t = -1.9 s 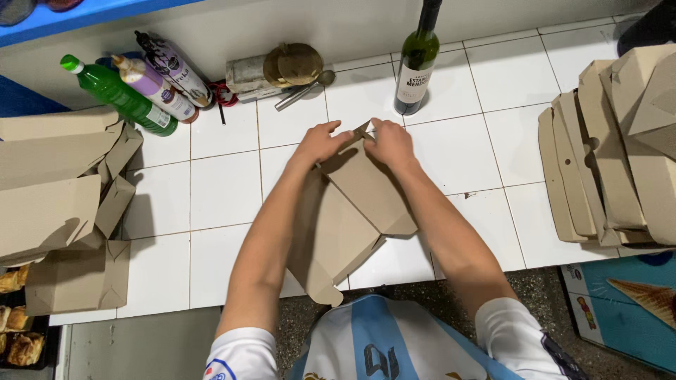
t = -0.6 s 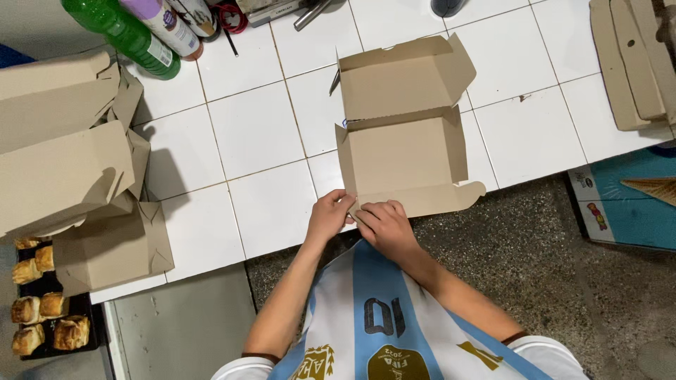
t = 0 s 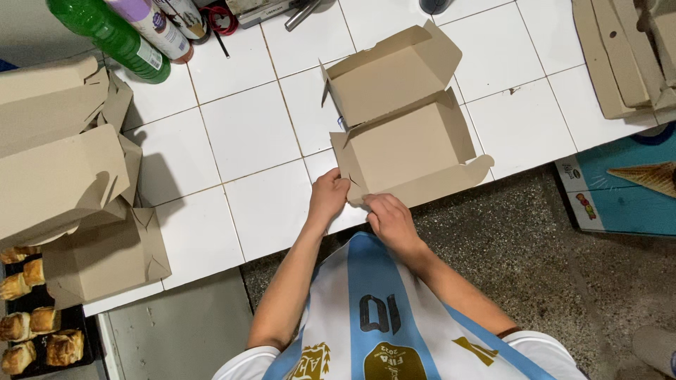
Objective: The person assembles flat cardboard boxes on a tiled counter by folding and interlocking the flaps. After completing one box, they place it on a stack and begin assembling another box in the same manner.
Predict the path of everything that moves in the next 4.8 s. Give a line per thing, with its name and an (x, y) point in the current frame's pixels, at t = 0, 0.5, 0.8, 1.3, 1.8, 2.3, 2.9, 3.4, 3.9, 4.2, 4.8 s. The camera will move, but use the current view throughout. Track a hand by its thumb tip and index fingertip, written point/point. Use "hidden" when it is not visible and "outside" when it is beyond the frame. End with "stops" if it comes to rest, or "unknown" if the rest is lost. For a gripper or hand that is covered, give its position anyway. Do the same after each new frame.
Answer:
left hand: (343, 183)/(349, 181) (348, 190)/(351, 176) (355, 191)/(356, 176) (358, 195)/(356, 176) (373, 198)/(357, 169) (363, 195)/(355, 172) (478, 137)/(466, 124) (451, 148)/(445, 131) (465, 145)/(459, 123) (470, 142)/(461, 128) (469, 157)/(472, 143)
right hand: (368, 210)/(363, 203) (367, 207)/(359, 194) (366, 201)/(357, 187) (363, 191)/(363, 182) (392, 195)/(392, 192) (449, 178)/(455, 173) (478, 149)/(475, 144) (476, 157)/(467, 147) (474, 154)/(467, 147) (468, 146)/(466, 145) (472, 159)/(473, 142)

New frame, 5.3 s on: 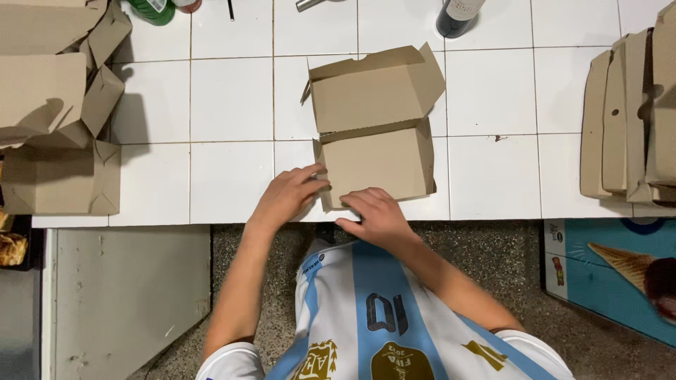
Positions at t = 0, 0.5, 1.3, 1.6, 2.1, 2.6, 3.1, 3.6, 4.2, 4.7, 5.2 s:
brown cardboard box with hinged lid: (373, 130) (372, 129) (382, 134) (389, 134) (390, 134) (390, 131) (390, 124) stops
left hand: (313, 194)/(328, 186) (325, 194)/(322, 188) (323, 189)/(324, 189) (331, 192)/(329, 192) (330, 195)/(330, 196) (345, 195)/(337, 191) (340, 195)/(335, 187) (368, 187)/(356, 183) (370, 187)/(373, 183) (363, 190)/(367, 189) (363, 192)/(370, 186)
right hand: (338, 219)/(341, 198) (343, 207)/(342, 209) (345, 208)/(349, 208) (346, 203)/(351, 203) (345, 202)/(355, 206) (349, 200)/(358, 205) (359, 205)/(366, 207) (378, 205)/(381, 207) (375, 209)/(381, 200) stops

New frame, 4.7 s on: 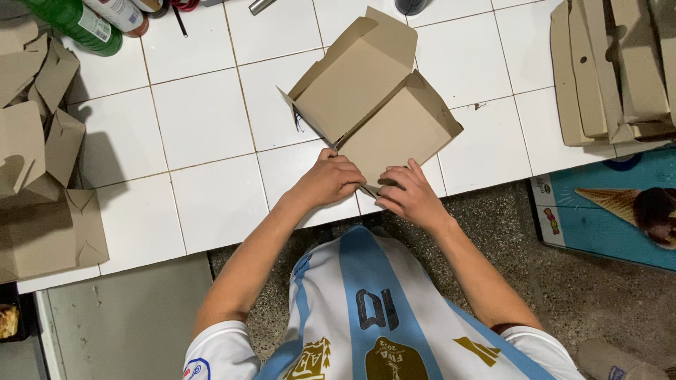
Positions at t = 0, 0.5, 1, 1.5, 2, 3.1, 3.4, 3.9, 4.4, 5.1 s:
brown cardboard box with hinged lid: (374, 109) (372, 110) (371, 109) (370, 132) (368, 150) (363, 155) (363, 155) (366, 159) (367, 163) (369, 165)
left hand: (358, 185)/(362, 183) (359, 186)/(364, 179) (343, 177)/(337, 164) (331, 160)/(324, 160) (315, 94)/(289, 101) (291, 111)/(290, 109) (290, 112)/(290, 110) (296, 108)/(297, 112) (300, 109)/(302, 114) (298, 103)/(297, 111)
right hand: (376, 202)/(380, 192) (378, 204)/(380, 189) (416, 176)/(424, 168) (442, 167)/(447, 169) (338, 104)/(330, 87) (307, 93)/(303, 90) (311, 90)/(306, 88) (310, 97)/(311, 98) (314, 103)/(314, 101) (318, 107)/(312, 105)

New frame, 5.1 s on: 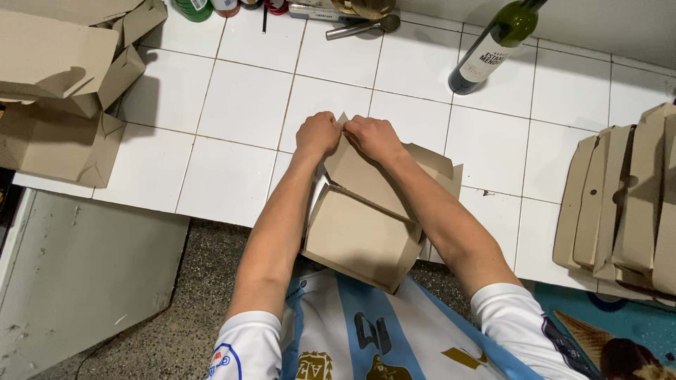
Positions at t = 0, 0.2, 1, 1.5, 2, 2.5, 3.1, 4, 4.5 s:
brown cardboard box with hinged lid: (375, 203) (376, 202) (377, 204) (382, 211) (367, 160) (329, 161) (322, 154) (302, 143) (294, 137)
left hand: (337, 123)/(332, 130) (332, 127)/(332, 136) (332, 138)/(333, 135) (345, 147)/(357, 136) (390, 140)/(377, 121) (380, 168)/(386, 146) (399, 209)/(391, 193) (357, 177)/(349, 136) (350, 170)/(348, 159)
right hand: (352, 134)/(348, 130) (349, 137)/(346, 135) (358, 131)/(357, 127) (366, 124)/(360, 124) (441, 100)/(440, 93) (408, 202)/(413, 192) (397, 218)/(395, 206) (370, 205)/(372, 200) (358, 197)/(358, 193)

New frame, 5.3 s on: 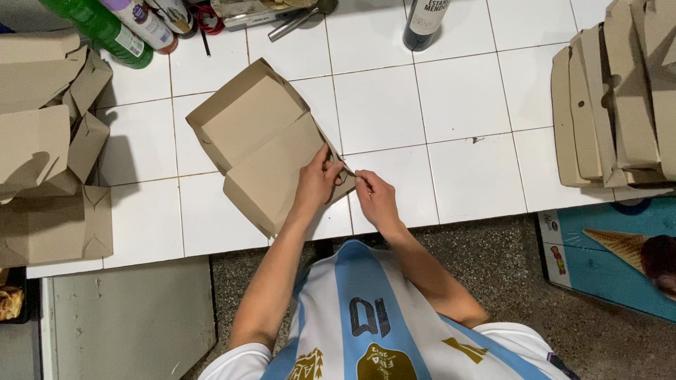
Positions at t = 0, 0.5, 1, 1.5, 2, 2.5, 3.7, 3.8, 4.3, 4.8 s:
brown cardboard box with hinged lid: (268, 145) (261, 139) (254, 138) (256, 137) (252, 137) (255, 139) (255, 126) (256, 126) (263, 152) (268, 179)
left hand: (340, 165)/(327, 143) (339, 161)/(328, 145) (328, 159)/(330, 163) (227, 196)/(230, 192) (221, 229)/(208, 208) (238, 230)/(229, 212) (260, 223)/(234, 195) (261, 219)/(235, 193) (251, 234)/(233, 214) (241, 241)/(207, 223)
right hand: (358, 179)/(355, 173) (339, 177)/(339, 161) (335, 168)/(334, 146) (334, 175)/(337, 146) (338, 172)/(343, 157) (251, 230)/(248, 214) (350, 173)/(358, 121) (339, 182)/(337, 136) (334, 202)/(352, 164) (332, 209)/(350, 166)

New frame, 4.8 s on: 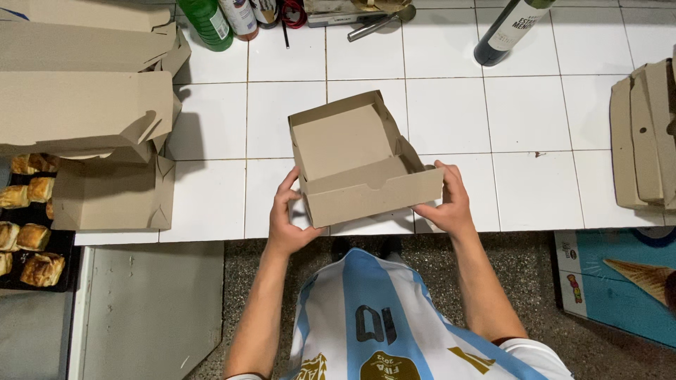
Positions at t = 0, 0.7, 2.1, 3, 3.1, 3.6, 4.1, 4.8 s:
brown cardboard box with hinged lid: (357, 167) (341, 151) (342, 165) (345, 163) (344, 163) (337, 166) stops
left hand: (331, 223)/(301, 201) (304, 155)/(275, 144) (308, 193)/(286, 167) (313, 209)/(276, 180) (308, 205)/(269, 181) (303, 198)/(276, 193) (299, 199)/(292, 199) (300, 171)/(280, 164)
right hand: (412, 204)/(438, 162) (385, 146)/(410, 113) (378, 175)/(388, 141) (376, 190)/(401, 139) (374, 189)/(400, 138) (373, 182)/(392, 149) (375, 178)/(392, 153) (373, 158)/(376, 146)

